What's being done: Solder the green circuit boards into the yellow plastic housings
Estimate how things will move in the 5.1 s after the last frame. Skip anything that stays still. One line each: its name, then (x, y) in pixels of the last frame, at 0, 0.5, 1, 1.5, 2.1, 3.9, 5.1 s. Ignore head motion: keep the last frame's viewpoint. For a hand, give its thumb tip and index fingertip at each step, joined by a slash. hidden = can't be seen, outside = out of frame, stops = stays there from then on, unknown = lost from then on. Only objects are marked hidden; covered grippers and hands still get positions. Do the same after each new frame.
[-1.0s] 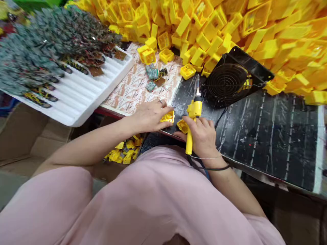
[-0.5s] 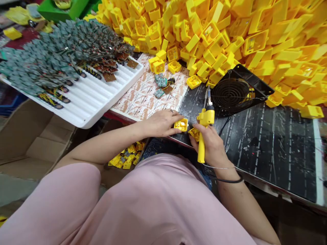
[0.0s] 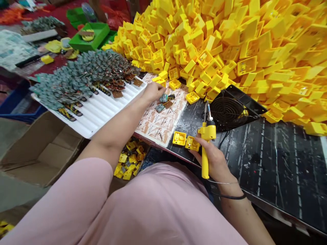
yellow soldering gun: (207, 133) (187, 125) hidden hidden (200, 155) hidden (232, 153)
yellow plastic housing: (193, 144) (179, 139) (193, 142) stops
green circuit board with wires: hidden (153, 74) (164, 132) hidden hidden hidden hidden
left hand: (164, 88)/(161, 93) (157, 59)/(160, 65) (171, 133)/(171, 135) (174, 131)/(173, 133) (175, 131)/(173, 133) (174, 135)/(172, 138) (174, 136)/(172, 138)
right hand: (192, 149)/(194, 138) (175, 142)/(175, 131) unknown

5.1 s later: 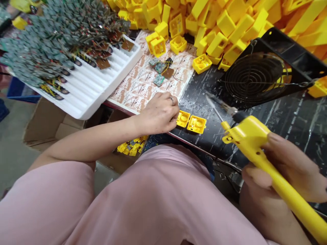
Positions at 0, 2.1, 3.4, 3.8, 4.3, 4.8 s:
yellow soldering gun: (250, 140) (222, 147) (232, 145) (226, 142) (221, 148) (211, 147)
left hand: (173, 116)/(171, 118) (181, 113)/(178, 115) (181, 112)/(178, 114) (182, 113)/(177, 115) (181, 113)/(178, 117) (181, 116)/(177, 119)
right hand: (243, 162)/(267, 134) (216, 151)/(229, 145) (220, 150)/(227, 154) (220, 150)/(247, 136) (218, 156)/(227, 157) (210, 159)/(219, 163)

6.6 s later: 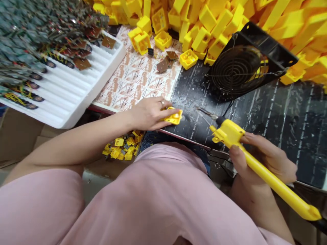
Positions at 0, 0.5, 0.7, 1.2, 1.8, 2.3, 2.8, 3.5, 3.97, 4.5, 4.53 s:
yellow soldering gun: hidden (268, 129) (275, 130) (214, 104) (206, 102) (210, 91) (203, 100) (199, 113) (214, 113) (234, 125) (235, 126)
yellow plastic housing: (188, 59) (192, 57) (192, 76) (191, 107) (189, 118) (192, 104) (182, 104) stops
yellow plastic housing: (143, 43) (143, 43) (143, 43) (144, 43) (158, 107) (182, 125) (175, 119) stops
green circuit board with wires: hidden hidden hidden hidden hidden hidden hidden (151, 74) (148, 112) hidden hidden
left hand: (168, 124)/(177, 112) (187, 75)/(188, 57) (191, 83)/(193, 70) (145, 47)/(146, 38) (161, 109)/(165, 96) (179, 124)/(177, 116) (176, 57)/(170, 54) (149, 70)/(148, 68) (154, 111)/(152, 105) (157, 106)/(157, 108) (157, 106)/(158, 106)

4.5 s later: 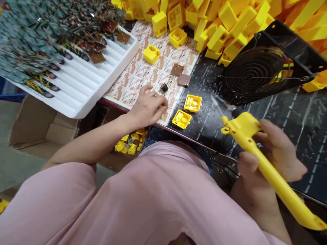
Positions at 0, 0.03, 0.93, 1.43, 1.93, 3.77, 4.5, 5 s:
yellow soldering gun: (246, 131) (247, 132) (214, 149) (205, 147) (225, 147) (228, 141) (207, 138) hidden
left hand: (165, 105)/(165, 106) (165, 105)/(165, 105) (172, 116)/(170, 119) (173, 117)/(170, 119) (174, 117)/(170, 118) (175, 111)/(175, 113) (177, 109)/(172, 115) (177, 111)/(172, 116)

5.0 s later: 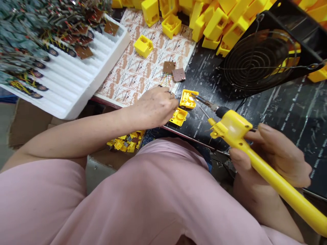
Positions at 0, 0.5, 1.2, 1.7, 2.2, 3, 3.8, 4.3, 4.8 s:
yellow soldering gun: hidden hidden (205, 81) (205, 79) (262, 114) (237, 123) (212, 119) (219, 118) (219, 122)
yellow plastic housing: (189, 99) (189, 99) (186, 99) (185, 99) (182, 102) stops
green circuit board with brown back: (178, 75) (176, 80) (140, 95) (140, 92) hidden hidden hidden hidden hidden
left hand: (173, 108)/(168, 113) (177, 76)/(176, 73) (136, 86)/(140, 81) (147, 83)/(150, 84) (172, 96)/(173, 99) (170, 99)/(172, 100) (176, 94)/(175, 98) (176, 94)/(174, 99) (171, 98)/(174, 102)

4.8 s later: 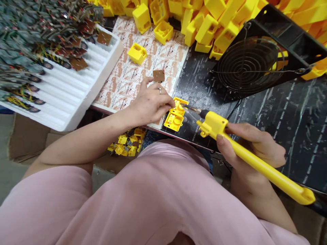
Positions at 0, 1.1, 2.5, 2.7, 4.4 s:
yellow soldering gun: (216, 127) (222, 124) (250, 90) (229, 83) hidden
yellow plastic housing: (137, 54) (137, 54) (180, 85) (177, 91) (177, 91)
left hand: (168, 104)/(171, 107) (171, 106)/(169, 108) (183, 86)/(195, 85) (171, 73)/(180, 75) (170, 94)/(172, 95)
right hand: (215, 135)/(229, 122) (221, 136)/(223, 136) (217, 113)/(222, 93) (203, 108)/(199, 99) unknown

